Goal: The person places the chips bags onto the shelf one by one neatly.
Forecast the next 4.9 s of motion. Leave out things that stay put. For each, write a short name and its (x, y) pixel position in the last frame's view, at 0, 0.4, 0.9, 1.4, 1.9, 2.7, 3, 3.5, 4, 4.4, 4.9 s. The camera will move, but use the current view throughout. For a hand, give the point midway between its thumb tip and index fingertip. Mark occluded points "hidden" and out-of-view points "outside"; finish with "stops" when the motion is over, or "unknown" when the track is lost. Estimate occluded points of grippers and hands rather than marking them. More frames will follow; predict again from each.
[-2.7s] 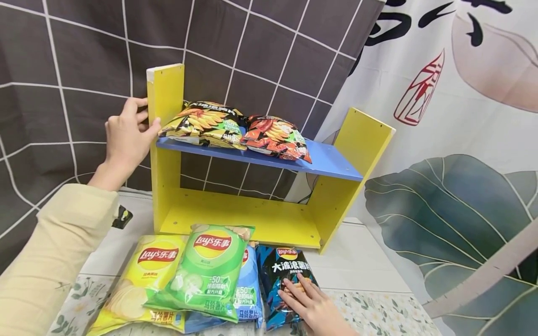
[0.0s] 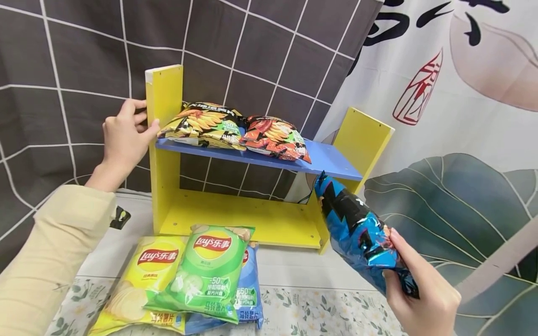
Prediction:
black and blue wavy chips bag: (363, 233) (365, 209) (369, 167) (349, 148) (336, 141) (330, 144) stops
right hand: (395, 251) (399, 229) (404, 177) (376, 149) (358, 139) (345, 141) (342, 142) (341, 145) (342, 153) (339, 158) (335, 160)

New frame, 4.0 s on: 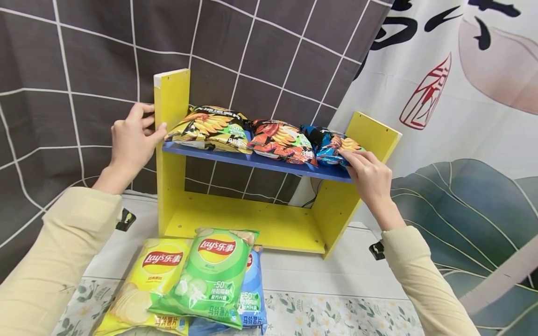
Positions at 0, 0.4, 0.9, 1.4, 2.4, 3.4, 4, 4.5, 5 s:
green Lay's chips bag: (209, 275) (209, 275) (209, 275) (209, 275) (209, 275) (208, 272) (208, 272) (211, 264) (213, 245)
right hand: (348, 157) (345, 162) (341, 164) (338, 166) (266, 225) (193, 313) (198, 295) (205, 286) (222, 254)

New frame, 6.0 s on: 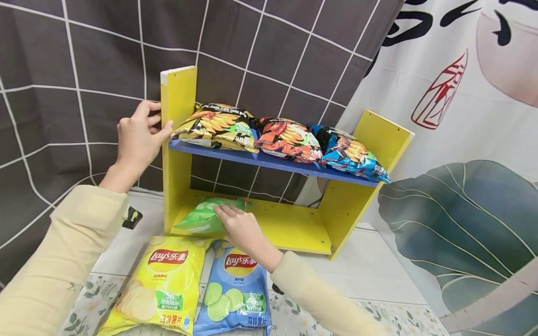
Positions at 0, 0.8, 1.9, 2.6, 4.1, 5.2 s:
green Lay's chips bag: (211, 217) (207, 212) (206, 206) stops
right hand: (222, 214) (217, 219) (214, 227) (217, 242) (229, 321) (239, 305)

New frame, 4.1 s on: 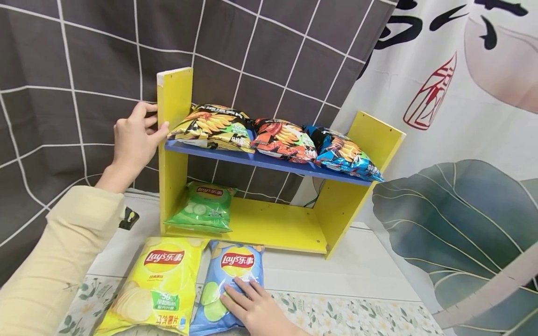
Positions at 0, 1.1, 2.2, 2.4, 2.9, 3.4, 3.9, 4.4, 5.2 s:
light blue Lay's lime chips bag: (230, 286) (234, 284) (258, 271) (265, 261) (266, 246) (260, 243) (258, 231) (257, 223) (254, 218)
right hand: (225, 321) (236, 304) (274, 279) (282, 272) (279, 255) (269, 252) (268, 246) (265, 240) (260, 234)

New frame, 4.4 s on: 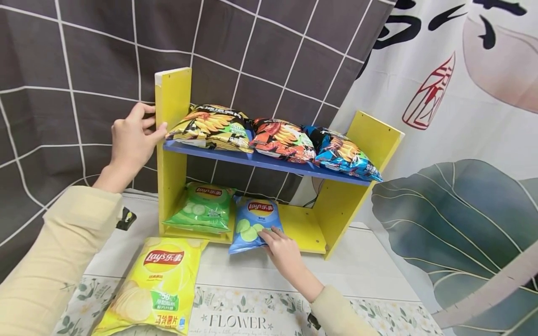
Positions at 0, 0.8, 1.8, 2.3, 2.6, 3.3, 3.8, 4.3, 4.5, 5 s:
light blue Lay's lime chips bag: (256, 223) (252, 218) (251, 216) (247, 216) stops
right hand: (264, 240) (259, 235) (224, 246) (178, 278) (153, 308) (149, 311) (147, 319) (137, 314) (144, 306) (151, 316)

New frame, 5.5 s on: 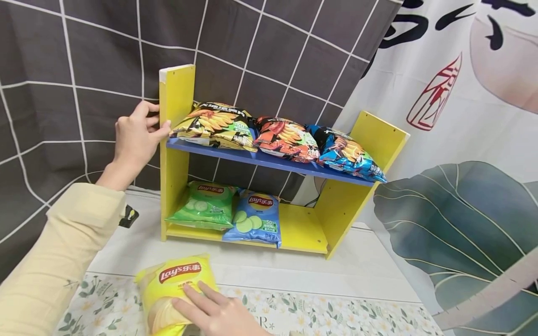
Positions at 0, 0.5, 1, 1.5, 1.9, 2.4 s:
yellow Lay's chips bag: (178, 298) (205, 293) (252, 257) (285, 224) (300, 221) (301, 220)
right hand: (175, 327) (215, 323) (281, 268) (310, 235) (319, 229) (320, 227)

